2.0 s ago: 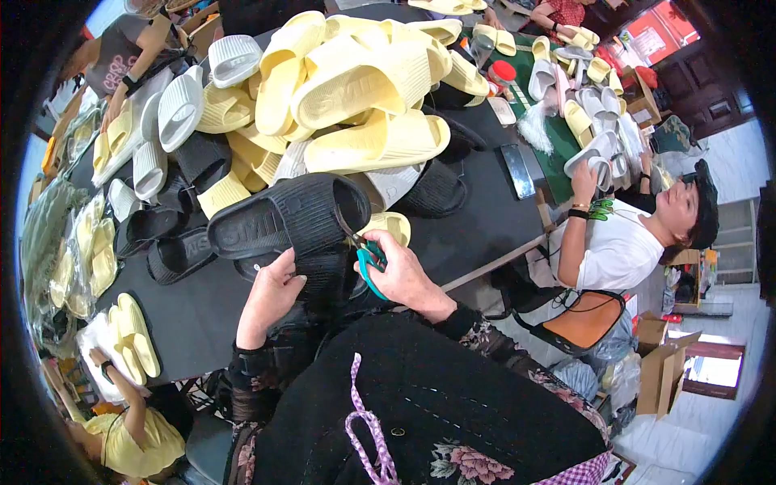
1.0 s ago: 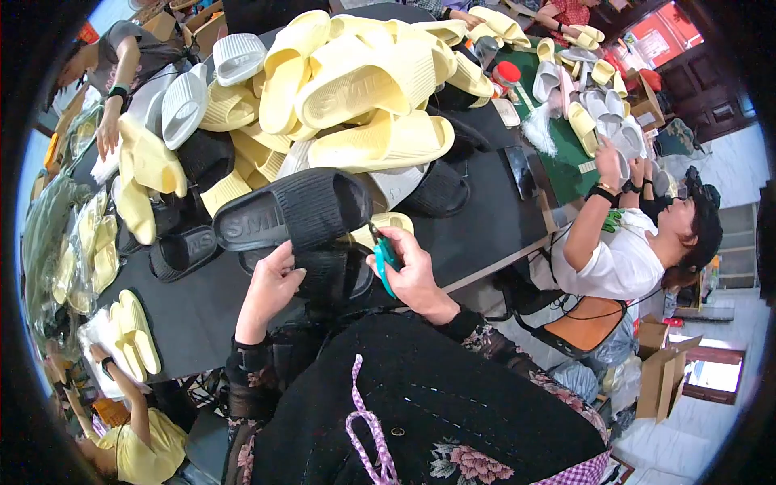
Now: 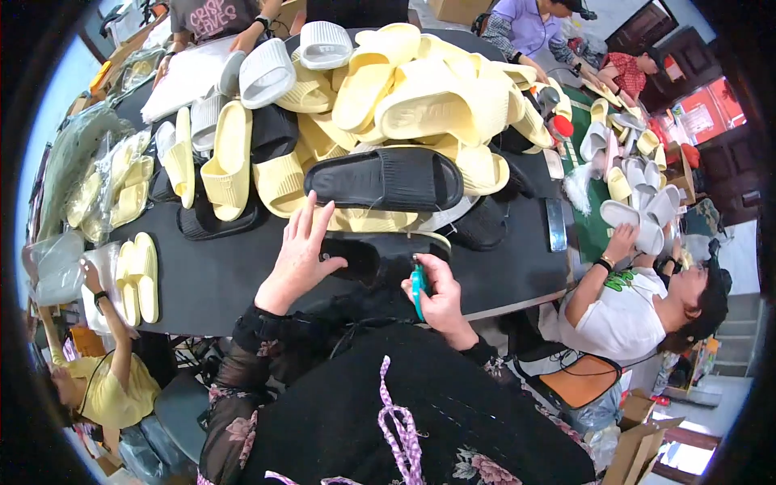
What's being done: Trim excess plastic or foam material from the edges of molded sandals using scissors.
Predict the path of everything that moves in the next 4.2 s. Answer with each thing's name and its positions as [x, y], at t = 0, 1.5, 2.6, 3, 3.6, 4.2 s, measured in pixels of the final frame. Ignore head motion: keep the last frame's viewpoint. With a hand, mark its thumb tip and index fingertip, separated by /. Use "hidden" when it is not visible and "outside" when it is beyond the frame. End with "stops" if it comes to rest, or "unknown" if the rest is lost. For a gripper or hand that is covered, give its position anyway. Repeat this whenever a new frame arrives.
teal-handled scissors: [417, 280] [430, 271] [419, 275] [416, 277] [413, 278] [407, 282]
pair of black sandals: [378, 212] [419, 204] [413, 220] stops
pair of yellow sandals: [209, 160] [209, 160] [202, 162] [210, 185] [221, 248] [207, 246]
left hand: [339, 261]/[332, 205] [379, 253]/[393, 198] [210, 182]/[210, 163] [240, 198]/[233, 183] [249, 240]/[240, 235] [219, 237]/[212, 242]

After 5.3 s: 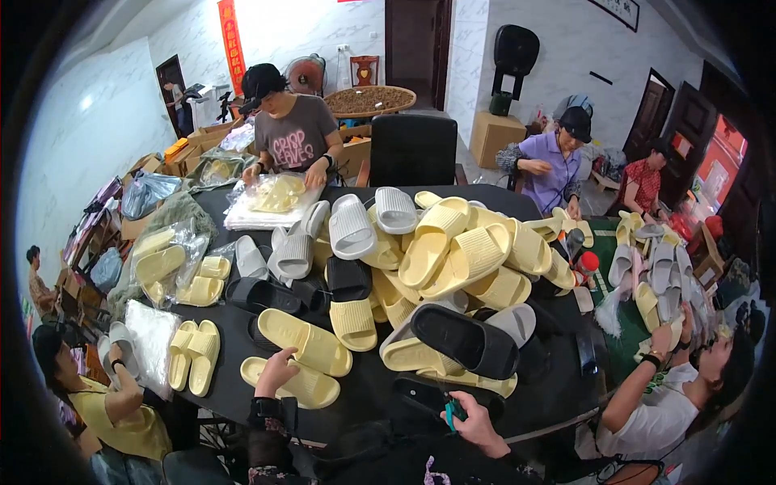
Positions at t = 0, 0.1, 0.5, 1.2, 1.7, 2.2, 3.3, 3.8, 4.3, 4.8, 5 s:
teal-handled scissors: [450, 407] [449, 408] [456, 405] [447, 403] [446, 399] [446, 399] [452, 392] [459, 399] [455, 406] [455, 398] [451, 399]
pair of yellow sandals: [298, 360] [300, 362] [306, 366] [364, 339] [390, 346] [396, 349] [404, 367] [394, 364] [342, 353] [336, 366] [336, 368]
left hand: [294, 368]/[294, 349] [302, 370]/[301, 354] [311, 360]/[311, 355] [353, 353]/[347, 327] [380, 365]/[377, 336] [385, 373]/[382, 342] [401, 388]/[408, 380] [392, 378]/[395, 361] [341, 360]/[339, 346] [321, 379]/[312, 370] [300, 390]/[295, 382]

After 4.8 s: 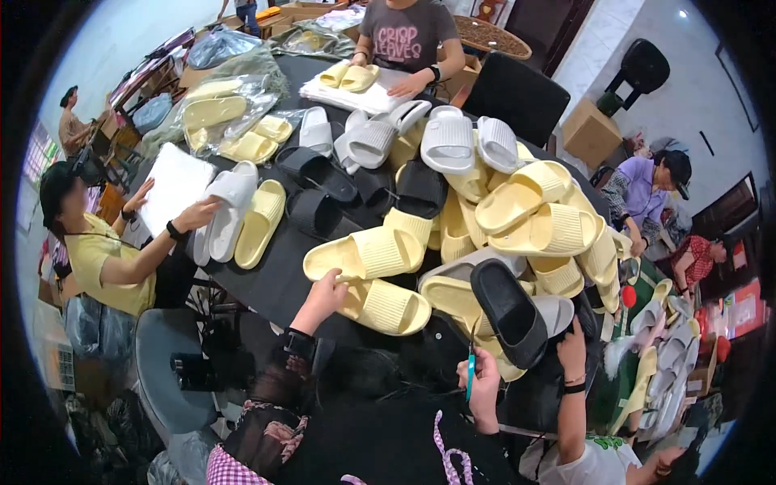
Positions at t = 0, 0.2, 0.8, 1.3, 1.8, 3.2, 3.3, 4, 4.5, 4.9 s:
teal-handled scissors: [470, 364] [467, 363] [434, 368] [427, 369] [431, 370] [421, 369] [411, 370] [439, 374] [450, 377] [441, 376]
pair of yellow sandals: [367, 278] [366, 280] [367, 281] [367, 281] [367, 281] [367, 281] [367, 281] [367, 281] [373, 283] [402, 291]
left hand: [344, 285]/[339, 272] [316, 288]/[315, 279] [295, 377]/[298, 383] [302, 391]/[304, 393] [303, 410]/[309, 407] [306, 364]/[309, 371] [300, 354]/[305, 358] [303, 300]/[297, 286] [326, 268]/[325, 258] [359, 279]/[357, 276]
right hand: [461, 366]/[472, 350] [458, 365]/[468, 349] [427, 374]/[440, 355] [419, 377]/[430, 357] [421, 378]/[435, 360] [415, 375]/[423, 354] [410, 375]/[411, 359] [435, 377]/[443, 355] [445, 384]/[455, 358] [434, 381]/[442, 360]

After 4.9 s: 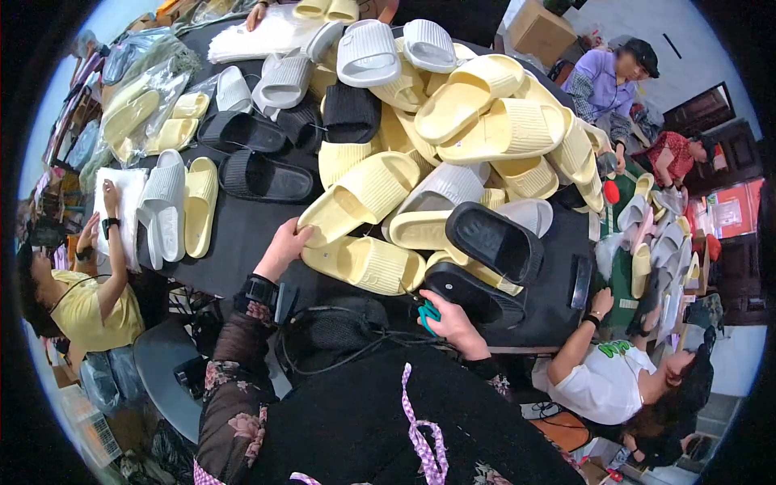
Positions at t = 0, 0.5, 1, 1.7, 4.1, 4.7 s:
teal-handled scissors: [426, 310] [433, 314] [426, 325] [423, 342] [435, 328] [410, 350]
pair of yellow sandals: [361, 228] [378, 221] [376, 227] stops
left hand: [312, 228]/[311, 225] [334, 205]/[332, 199] [271, 266]/[277, 278] [287, 315]/[296, 321] unknown
right hand: [420, 317]/[423, 292] [429, 320]/[431, 299] [426, 332]/[424, 312] [417, 354]/[423, 328] [433, 338]/[447, 317] [407, 359]/[412, 336]

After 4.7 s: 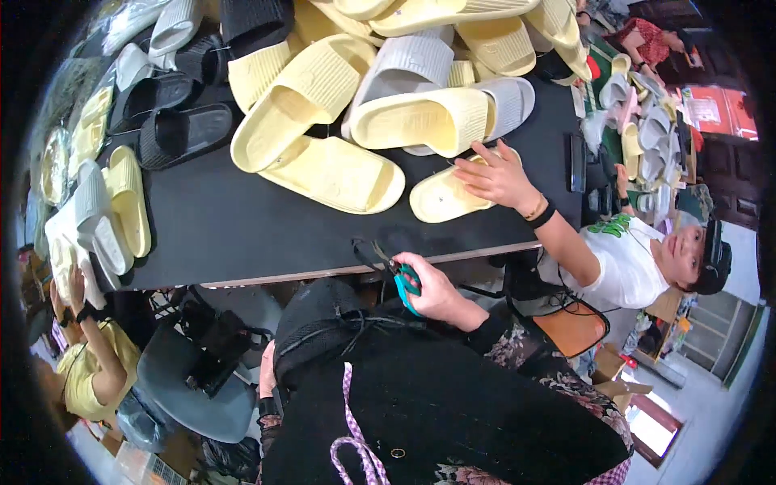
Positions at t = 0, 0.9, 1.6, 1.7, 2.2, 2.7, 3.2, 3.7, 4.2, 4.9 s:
teal-handled scissors: [399, 274] [413, 310] [422, 305] [422, 302] [409, 289] [413, 290] [404, 287] [415, 287] [429, 283] [500, 251]
right hand: [398, 286]/[396, 256] [421, 326]/[408, 300] [430, 313]/[417, 293] [429, 310]/[416, 290] [417, 299]/[403, 280] [418, 299]/[408, 283] [411, 291]/[397, 279] [417, 290]/[405, 278] [427, 297]/[419, 271] [498, 277]/[496, 226]

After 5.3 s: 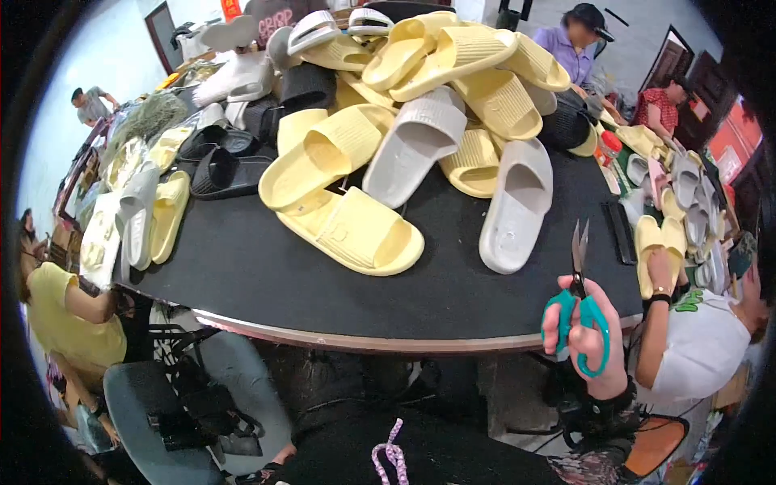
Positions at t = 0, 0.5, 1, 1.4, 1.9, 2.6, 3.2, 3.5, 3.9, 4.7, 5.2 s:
teal-handled scissors: [577, 295] [523, 294] [419, 267] [414, 254] [421, 237] [430, 230] [438, 208] [428, 212] [415, 225] stops
pair of yellow sandals: [337, 194] [337, 194] [337, 194] [337, 194] [337, 194] [342, 211] [335, 192] [342, 170] [347, 172] [351, 195] [349, 196]
left hand: [321, 439]/[322, 433] [227, 395]/[229, 390] [267, 418]/[268, 418] [271, 410]/[272, 419] [261, 294]/[269, 296] [349, 192]/[357, 180] [318, 220]/[315, 189] [329, 181]/[322, 151] [329, 179]/[321, 150] [282, 165]/[295, 168] [311, 173]/[305, 191]
right hand: [576, 328]/[566, 276] [522, 335]/[504, 279] [421, 294]/[401, 261] [415, 275]/[399, 247] [422, 257]/[405, 236] [425, 246]/[417, 225] [433, 234]/[423, 196] [417, 237]/[425, 190] [413, 246]/[420, 213] [410, 249]/[420, 215] [407, 252]/[416, 218]

